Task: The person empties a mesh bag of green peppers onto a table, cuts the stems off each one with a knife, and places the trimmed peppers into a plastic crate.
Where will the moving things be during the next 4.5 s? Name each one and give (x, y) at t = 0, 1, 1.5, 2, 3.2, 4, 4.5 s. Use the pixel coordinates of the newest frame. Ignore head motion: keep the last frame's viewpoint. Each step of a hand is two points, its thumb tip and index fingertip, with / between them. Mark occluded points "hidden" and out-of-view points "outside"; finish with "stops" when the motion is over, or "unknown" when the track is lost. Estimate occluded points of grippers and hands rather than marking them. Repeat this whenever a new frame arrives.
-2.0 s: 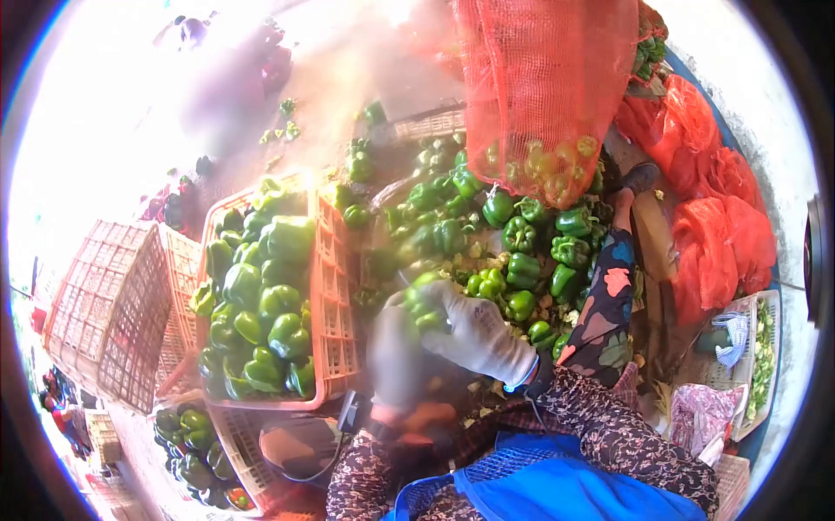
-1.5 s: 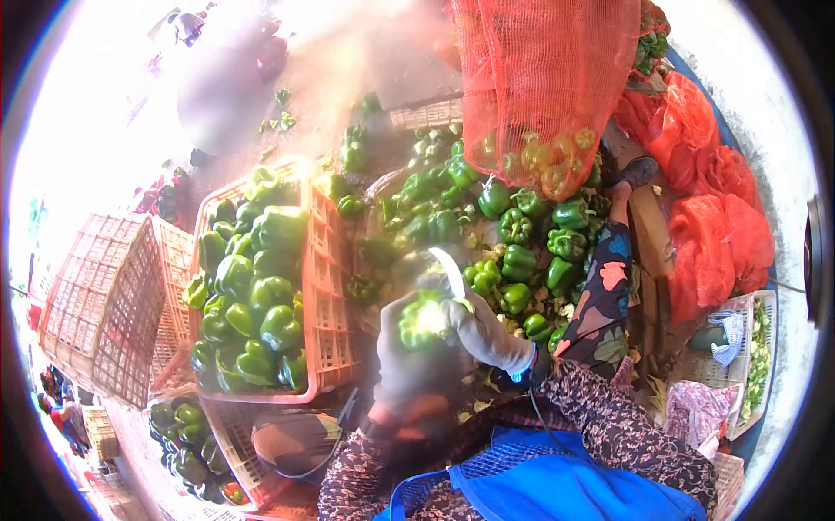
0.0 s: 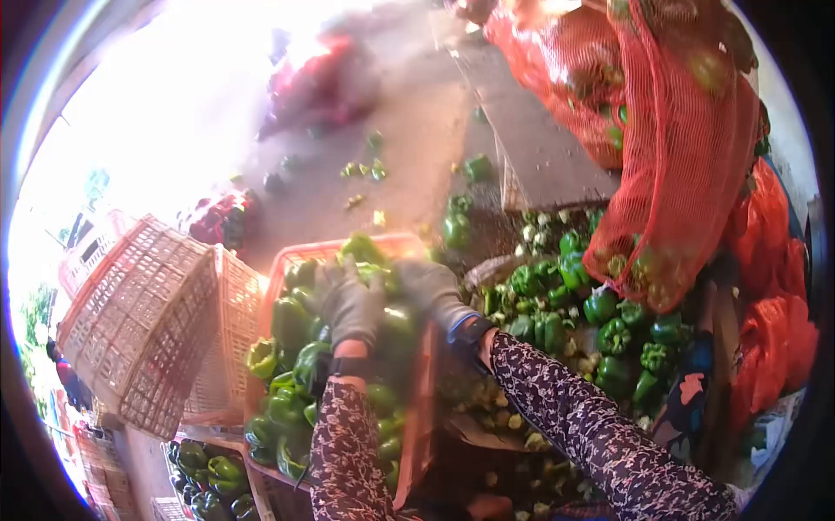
small knife: hidden (624, 362) (621, 400) (602, 489) hidden (615, 438) hidden
green bell pepper: (614, 375) (616, 373) (616, 481) (580, 490) (598, 506) (588, 475) (599, 469)
left hand: (381, 272)/(348, 254) (546, 442)/(546, 425) (599, 462)/(625, 442) (594, 520)/(555, 459) outside/(589, 476) (589, 505)/(567, 461) (587, 496)/(579, 453)
right hand: (394, 270)/(396, 264) (615, 387)/(629, 364) (631, 474)/(639, 465) (603, 510)/(595, 492) outside/(593, 482) (586, 485)/(590, 445) (574, 501)/(580, 484)

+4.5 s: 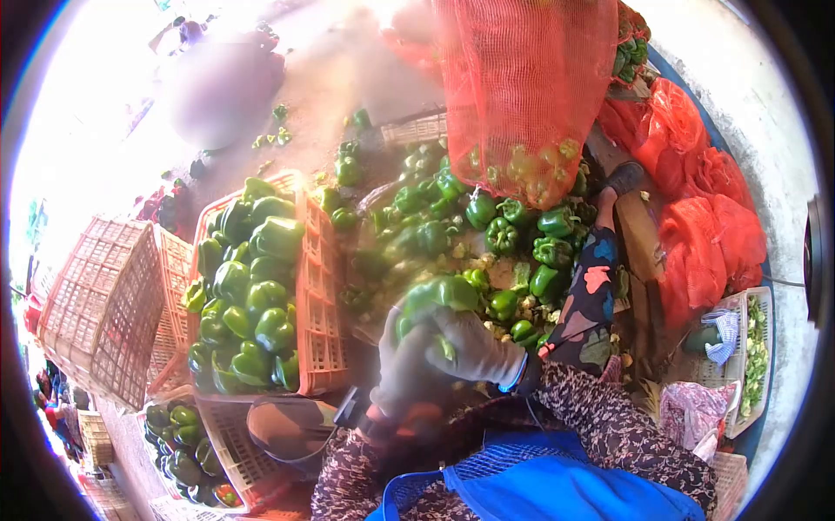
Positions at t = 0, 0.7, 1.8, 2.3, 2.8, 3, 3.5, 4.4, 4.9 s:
green bell pepper: (437, 305) (467, 291) (198, 203) hidden hidden hidden hidden hidden hidden
green bell pepper: (502, 236) (502, 236) (502, 236) (502, 236) (500, 231) (499, 230) (475, 326) (418, 313) (423, 324)
left hand: (426, 328)/(421, 296) (452, 332)/(462, 310) (210, 217)/(191, 211) (254, 193)/(245, 185) (239, 188)/(228, 170) (263, 178)/(244, 150) (491, 333)/(456, 259) (439, 332)/(394, 281) (387, 321)/(421, 299)
right hand: (424, 342)/(417, 317) (472, 345)/(451, 330) (485, 323)/(480, 306) (487, 292)/(483, 274) (506, 239)/(494, 222) (510, 236)/(498, 226) (485, 288)/(471, 278) (466, 365)/(470, 356) (467, 354)/(460, 339)

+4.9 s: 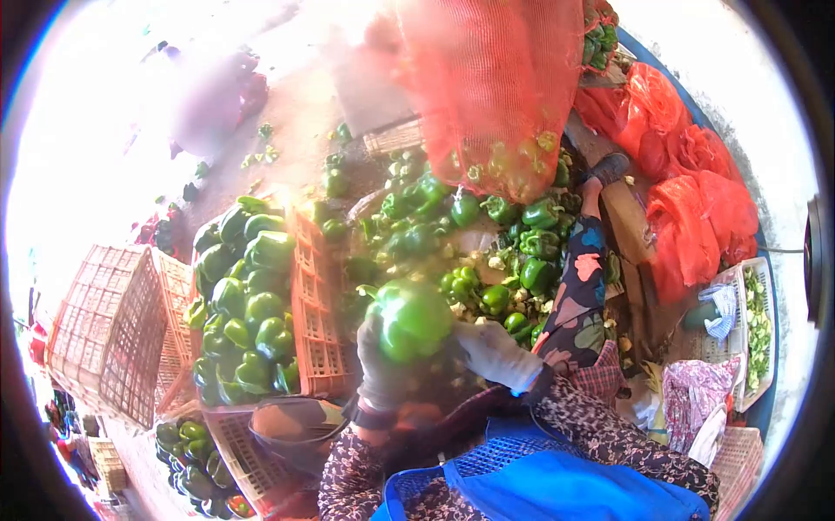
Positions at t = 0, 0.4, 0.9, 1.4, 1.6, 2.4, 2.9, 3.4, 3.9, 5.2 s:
small knife: hidden (440, 288) hidden hidden hidden (332, 340) (377, 383) hidden hidden (529, 205)
green bell pepper: (410, 319) (438, 334) (445, 383) (264, 392) (241, 389) (341, 362) (372, 379) (143, 342) hidden hidden
left hand: (371, 316)/(403, 294) (442, 357)/(398, 282) (447, 416)/(433, 354) (235, 416)/(243, 374) (219, 414)/(217, 379) (357, 387)/(284, 343) (364, 400)/(356, 348) (131, 334)/(134, 316) (220, 299)/(219, 289) (437, 300)/(433, 277)
right hand: (455, 345)/(447, 331) (457, 365)/(436, 290) (472, 400)/(434, 357) (290, 324)/(291, 260) (214, 282)/(195, 239) (351, 382)/(336, 344) (389, 417)/(360, 400) (446, 308)/(436, 281) (454, 348)/(451, 322) (544, 218)/(542, 212)

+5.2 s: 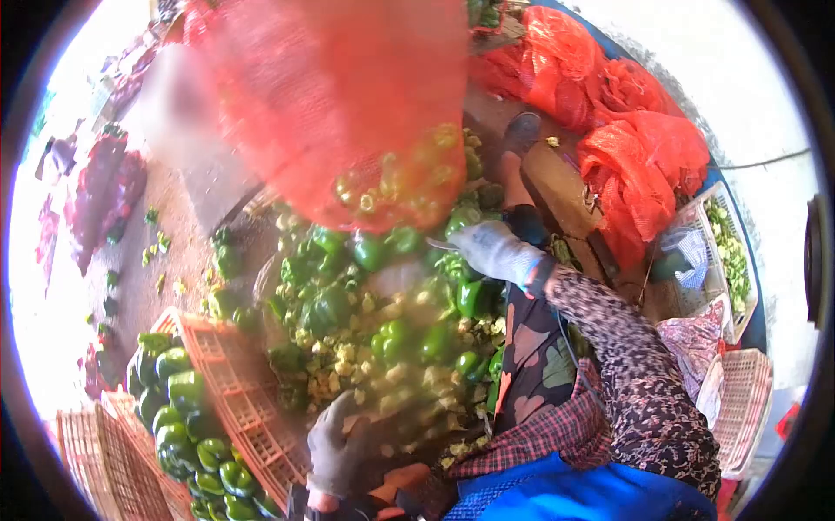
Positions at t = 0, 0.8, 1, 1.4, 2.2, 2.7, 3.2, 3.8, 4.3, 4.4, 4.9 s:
small knife: (441, 244) (349, 437) (318, 498) hidden hidden hidden hidden outside outside outside hidden
green bell pepper: (463, 224) (288, 478) (289, 467) (295, 466) (304, 501) (349, 516) outside outside outside outside (208, 505)
left hand: (365, 421)/(351, 394) (314, 520)/(245, 469) (314, 504)/(243, 469) (256, 504)/(268, 454) outside/(246, 492) outside/(322, 499) outside outside outside outside (204, 485)/(184, 479)
right hand: (465, 254)/(461, 246) outside/(336, 518) (330, 517)/(332, 504) (356, 480)/(339, 469) outside/(283, 491) outside/(339, 513) (190, 497)/(137, 470) outside outside outside (402, 417)/(392, 395)

